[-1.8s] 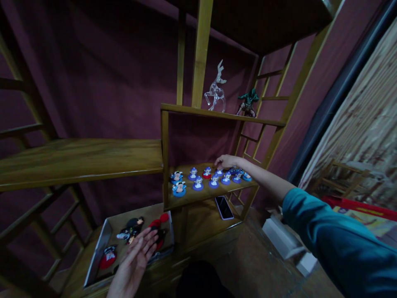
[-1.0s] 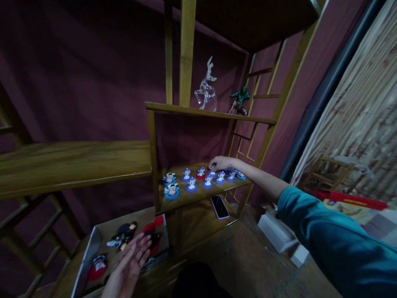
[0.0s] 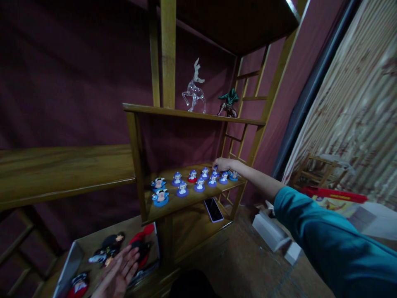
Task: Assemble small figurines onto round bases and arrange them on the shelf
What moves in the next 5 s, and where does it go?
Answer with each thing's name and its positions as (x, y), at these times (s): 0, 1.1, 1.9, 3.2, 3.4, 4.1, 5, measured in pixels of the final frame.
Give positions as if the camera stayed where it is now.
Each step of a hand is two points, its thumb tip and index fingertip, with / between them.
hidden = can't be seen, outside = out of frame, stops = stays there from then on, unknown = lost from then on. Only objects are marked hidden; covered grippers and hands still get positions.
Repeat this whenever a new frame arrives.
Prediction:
left hand: (123, 259)/(129, 247) (116, 266)/(121, 254) outside outside outside/(15, 297) outside (57, 287)/(58, 279)
right hand: (218, 172)/(213, 171) (225, 166)/(222, 165) (124, 290)/(118, 297) (137, 257)/(129, 266) (113, 280)/(110, 288) (131, 247)/(127, 249) (127, 247)/(126, 246)

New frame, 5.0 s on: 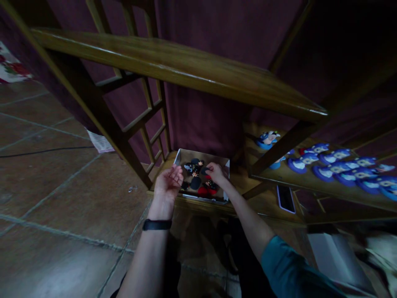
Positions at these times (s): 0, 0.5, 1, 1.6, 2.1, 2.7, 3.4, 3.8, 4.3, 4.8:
small black-haired figurine in dark outfit: (185, 185) (185, 185) (185, 185) (185, 177) (197, 173) (193, 171) (192, 172) (195, 172) stops
dark grey round base: (204, 171) (191, 174) (176, 169) (175, 168) (184, 168) (188, 168) (188, 177) (190, 177) stops
left hand: (175, 170)/(175, 166) (189, 172)/(188, 169) (174, 172)/(173, 167) (172, 172)/(171, 168) (182, 171)/(182, 167) (187, 170)/(188, 166) (190, 170)/(189, 168) (192, 170)/(191, 169) stops
right hand: (207, 172)/(205, 171) (198, 175)/(191, 172) (190, 186)/(180, 183) (187, 181)/(184, 178) (197, 169)/(194, 168) (197, 168)/(196, 165) (198, 170)/(195, 165) (197, 172)/(195, 168) (197, 172)/(195, 169) (198, 174)/(195, 171)

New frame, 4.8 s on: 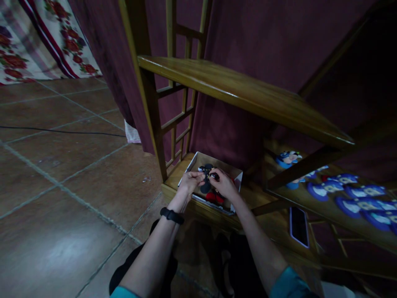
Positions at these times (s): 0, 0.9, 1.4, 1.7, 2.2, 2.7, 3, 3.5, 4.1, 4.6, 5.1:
small black-haired figurine in dark outfit: (212, 175) (213, 171) (208, 169) (207, 168) (209, 169) (209, 166) (210, 165) (214, 170) (215, 175) (219, 180) (219, 182)
dark grey round base: (203, 181) (206, 178) (206, 176) (206, 176) (207, 176) (208, 174) (212, 172) (212, 176) (212, 182) hidden hidden
left hand: (208, 175)/(207, 174) (208, 177)/(207, 176) (205, 176)/(204, 174) (205, 175)/(204, 171) (205, 175)/(204, 171) (205, 175)/(204, 170) (210, 176)/(207, 169) (214, 183)/(213, 170) (214, 188)/(214, 174) (209, 186)/(214, 176) (209, 186)/(214, 176)
right hand: (212, 178)/(209, 174) (212, 177)/(211, 169) (210, 174)/(208, 172) (209, 173)/(207, 171) (209, 174)/(208, 173) (211, 177)/(209, 168) (212, 177)/(210, 168) (215, 182)/(211, 171) (213, 187)/(211, 177) stops

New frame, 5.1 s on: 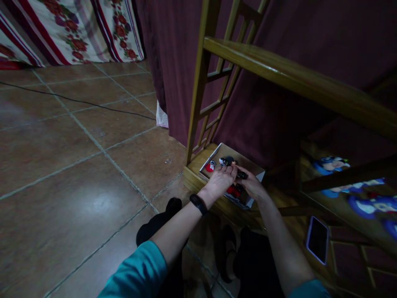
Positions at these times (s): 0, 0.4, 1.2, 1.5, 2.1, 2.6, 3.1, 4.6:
small black-haired figurine in dark outfit: (241, 175) (243, 177) (243, 191) (241, 196) (229, 182) (227, 163) (232, 160) (229, 164)
dark grey round base: hidden hidden hidden hidden (227, 187) (228, 170) (234, 168) (227, 170)
left hand: (231, 176)/(237, 167) (233, 178)/(239, 169) (235, 190)/(238, 181) (233, 196)/(237, 185) (234, 194)/(232, 186) (229, 175)/(226, 166) (233, 172)/(229, 163) (226, 169)/(224, 164)
right hand: (234, 180)/(233, 165) (236, 182)/(234, 167) (234, 194)/(233, 177) (231, 198)/(232, 179) (234, 194)/(231, 182) (231, 176)/(230, 165) (234, 173)/(234, 162) (229, 171)/(229, 163)

